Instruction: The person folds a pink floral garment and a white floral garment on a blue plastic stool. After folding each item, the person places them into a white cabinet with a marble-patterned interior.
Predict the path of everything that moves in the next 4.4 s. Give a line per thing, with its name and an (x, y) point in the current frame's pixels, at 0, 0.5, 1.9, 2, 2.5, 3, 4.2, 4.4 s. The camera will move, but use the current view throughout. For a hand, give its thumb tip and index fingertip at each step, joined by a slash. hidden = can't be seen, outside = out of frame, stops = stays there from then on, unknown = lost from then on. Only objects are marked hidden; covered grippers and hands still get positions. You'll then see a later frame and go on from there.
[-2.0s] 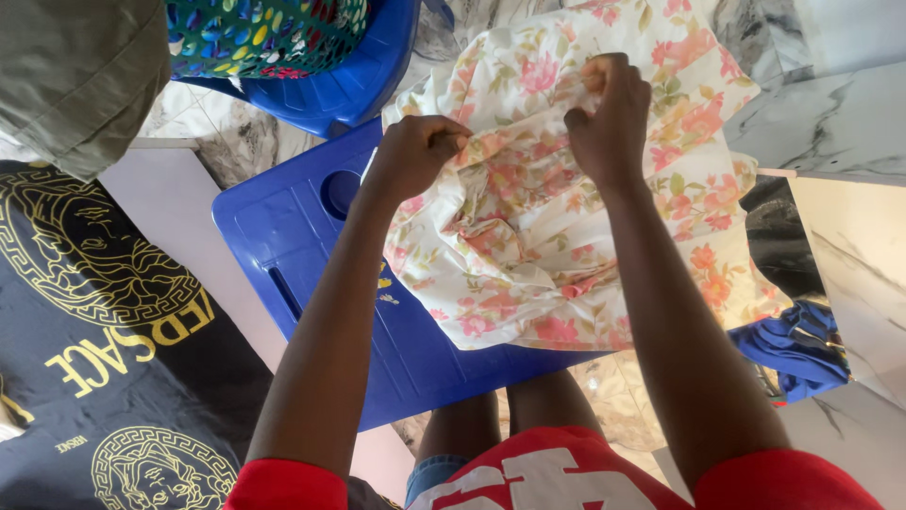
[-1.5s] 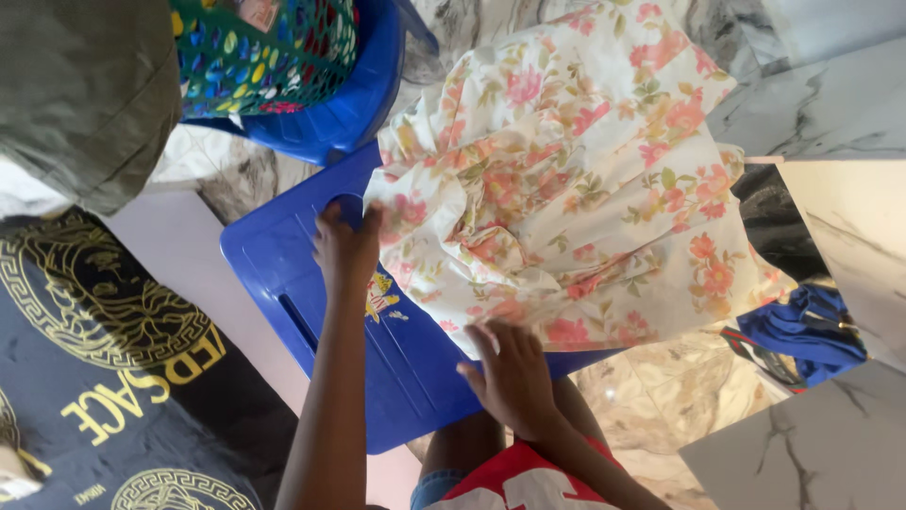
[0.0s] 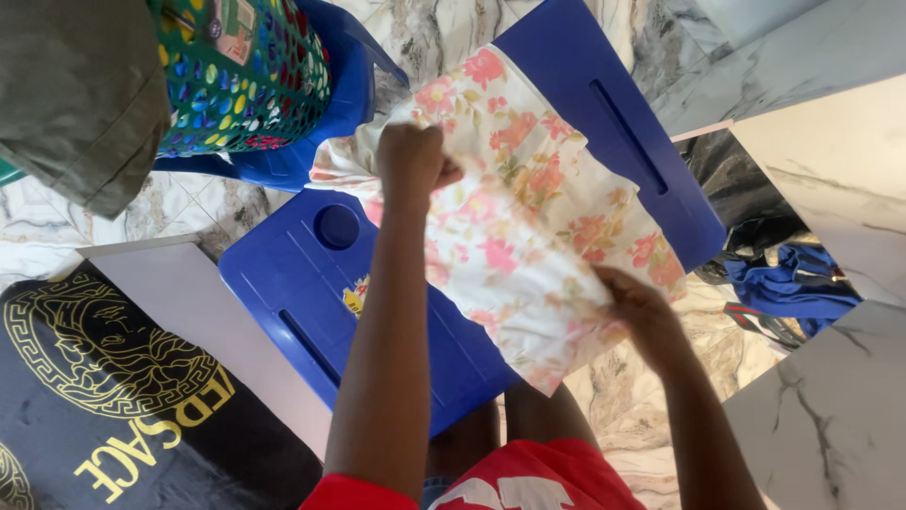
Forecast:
white floral garment: (517, 220) (555, 184) (532, 190) (532, 189) (547, 230) (512, 214) (515, 212) (518, 210)
left hand: (439, 130)/(440, 144) (553, 83)/(552, 65) (572, 348)/(607, 312) (582, 362)/(604, 314) (610, 397)/(612, 364) (491, 306)/(495, 309) (478, 183)/(474, 137) (503, 188)/(504, 154)
right hand: (602, 309)/(586, 274) (657, 221)/(652, 198) (618, 310)/(589, 294) (618, 308)/(594, 292) (732, 335)/(727, 304) (540, 242)/(551, 221) (484, 62)/(479, 69) (502, 55)/(493, 70)

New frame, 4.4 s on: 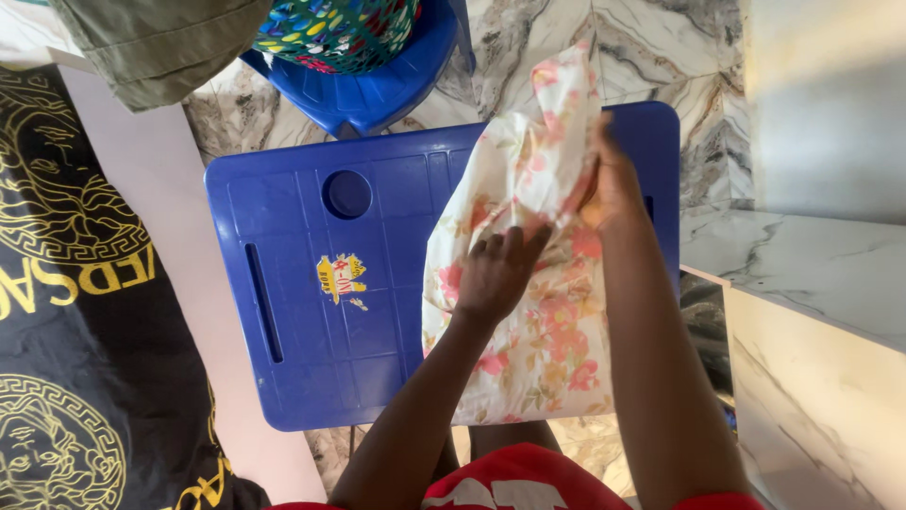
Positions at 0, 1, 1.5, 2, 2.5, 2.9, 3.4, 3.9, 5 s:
white floral garment: (527, 276) (536, 266) (526, 259) (520, 262) (535, 268) (536, 315) (526, 342) (516, 344) (503, 327)
left hand: (526, 252)/(545, 224) (460, 233)/(458, 209) (439, 251)/(439, 221) (442, 231)/(423, 223) (489, 236)/(506, 202) (458, 270)/(467, 262) (438, 355)/(448, 352) (408, 321)/(429, 319) (469, 413)/(500, 389)
right hand: (591, 132)/(573, 135) (538, 168)/(519, 122) (552, 83)/(561, 83) (559, 51)/(574, 36) (527, 179)/(496, 162) (635, 259)/(630, 251) (574, 411)/(578, 410) (530, 461)/(529, 420) (568, 397)/(537, 373)

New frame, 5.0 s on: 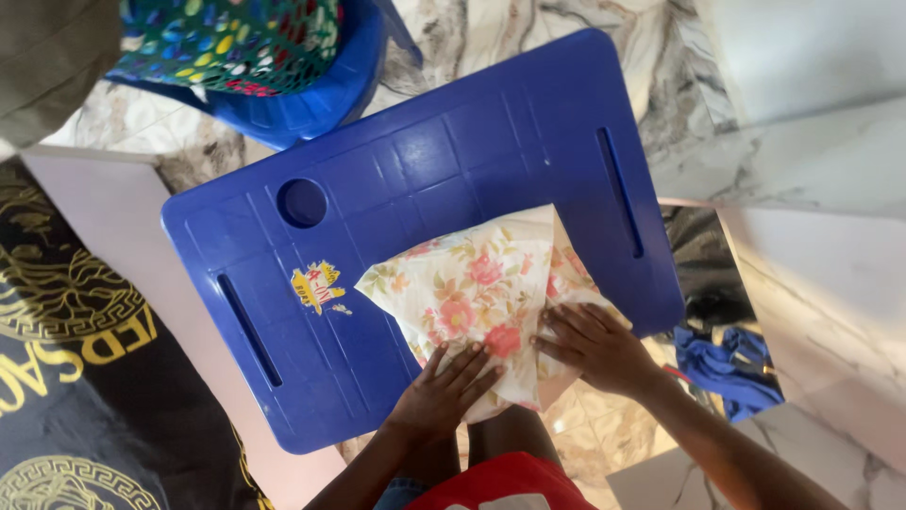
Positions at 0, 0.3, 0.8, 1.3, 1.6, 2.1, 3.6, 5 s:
white floral garment: (488, 300) (482, 307) (481, 310) (457, 319) (464, 333) (455, 331) (454, 340) outside
left hand: (474, 395)/(496, 362) (468, 404)/(485, 364) (408, 331)/(417, 330) (437, 368)/(440, 368) (406, 345)/(413, 336) (363, 328)/(359, 334) (398, 318)/(383, 333) outside
right hand: (572, 355)/(533, 337) (590, 346)/(560, 326) (548, 267)/(548, 255) (484, 383)/(438, 306) (469, 340)/(447, 296) (490, 289)/(504, 292) (512, 308)/(549, 304) outside

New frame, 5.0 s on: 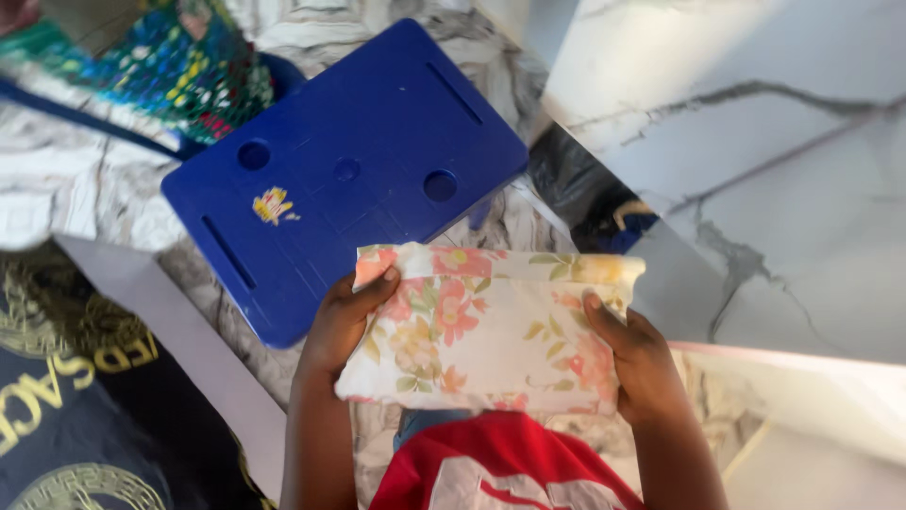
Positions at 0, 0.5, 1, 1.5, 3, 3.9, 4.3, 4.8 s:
white floral garment: (488, 329) (512, 414) outside (678, 507) outside (900, 293) outside outside
left hand: (392, 271)/(405, 271) (372, 389)/(373, 378) outside/(471, 493) (548, 494)/(545, 450) (885, 260)/(869, 264) (843, 316)/(850, 312) (867, 316)/(873, 317) (852, 323)/(855, 325)
right hand: (594, 301)/(570, 310) (635, 349)/(596, 341) (724, 412)/(685, 413) (831, 411)/(768, 392) outside outside outside outside

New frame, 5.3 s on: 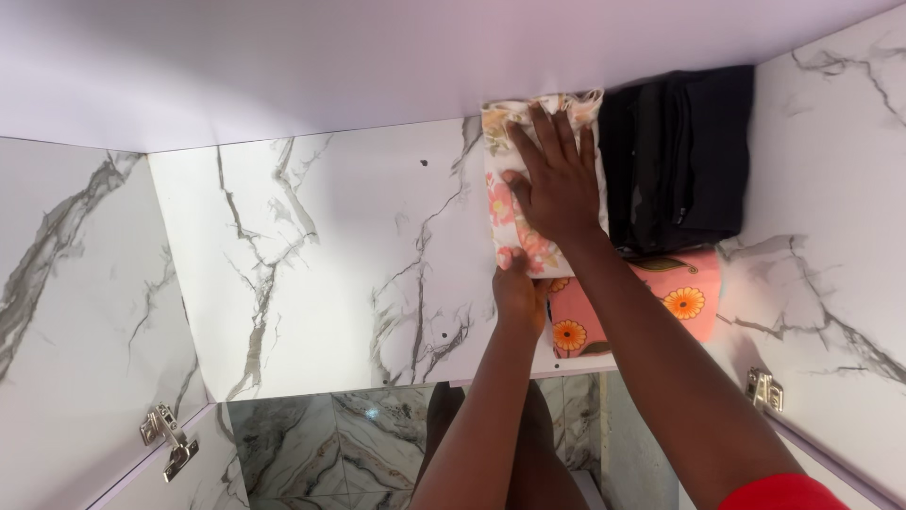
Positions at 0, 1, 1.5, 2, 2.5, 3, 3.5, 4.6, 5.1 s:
left hand: (521, 249)/(526, 246) (553, 152)/(566, 128) (520, 121)/(508, 150) (486, 113)/(498, 110) (489, 127)/(505, 129) (534, 151)/(525, 112) (514, 156)/(508, 117) (529, 169)/(494, 128) (546, 244)/(505, 212)
right hand: (504, 173)/(512, 124) (520, 201)/(546, 165) (539, 170)/(536, 129) (521, 164)/(525, 115) (517, 136)/(543, 140) (553, 120)/(552, 99) (522, 164)/(550, 116) (550, 201)/(563, 158) (612, 275)/(641, 253)

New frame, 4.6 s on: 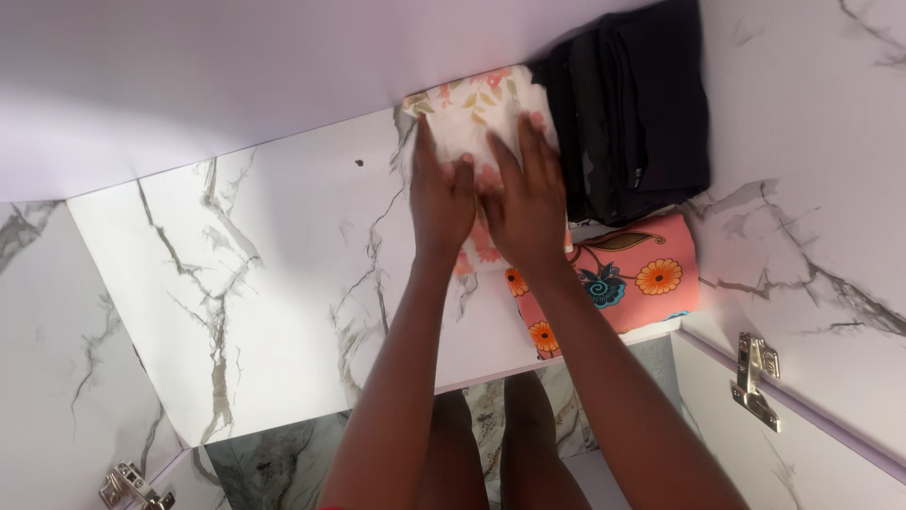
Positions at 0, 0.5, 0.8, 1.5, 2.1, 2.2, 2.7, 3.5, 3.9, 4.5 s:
left hand: (460, 153)/(416, 114) (494, 233)/(444, 205) (482, 238)/(437, 202) (459, 417)/(350, 377) outside outside outside outside outside outside
right hand: (488, 186)/(492, 135) (574, 255)/(604, 225) (581, 268)/(602, 235) (474, 411)/(478, 339) outside outside outside outside outside outside

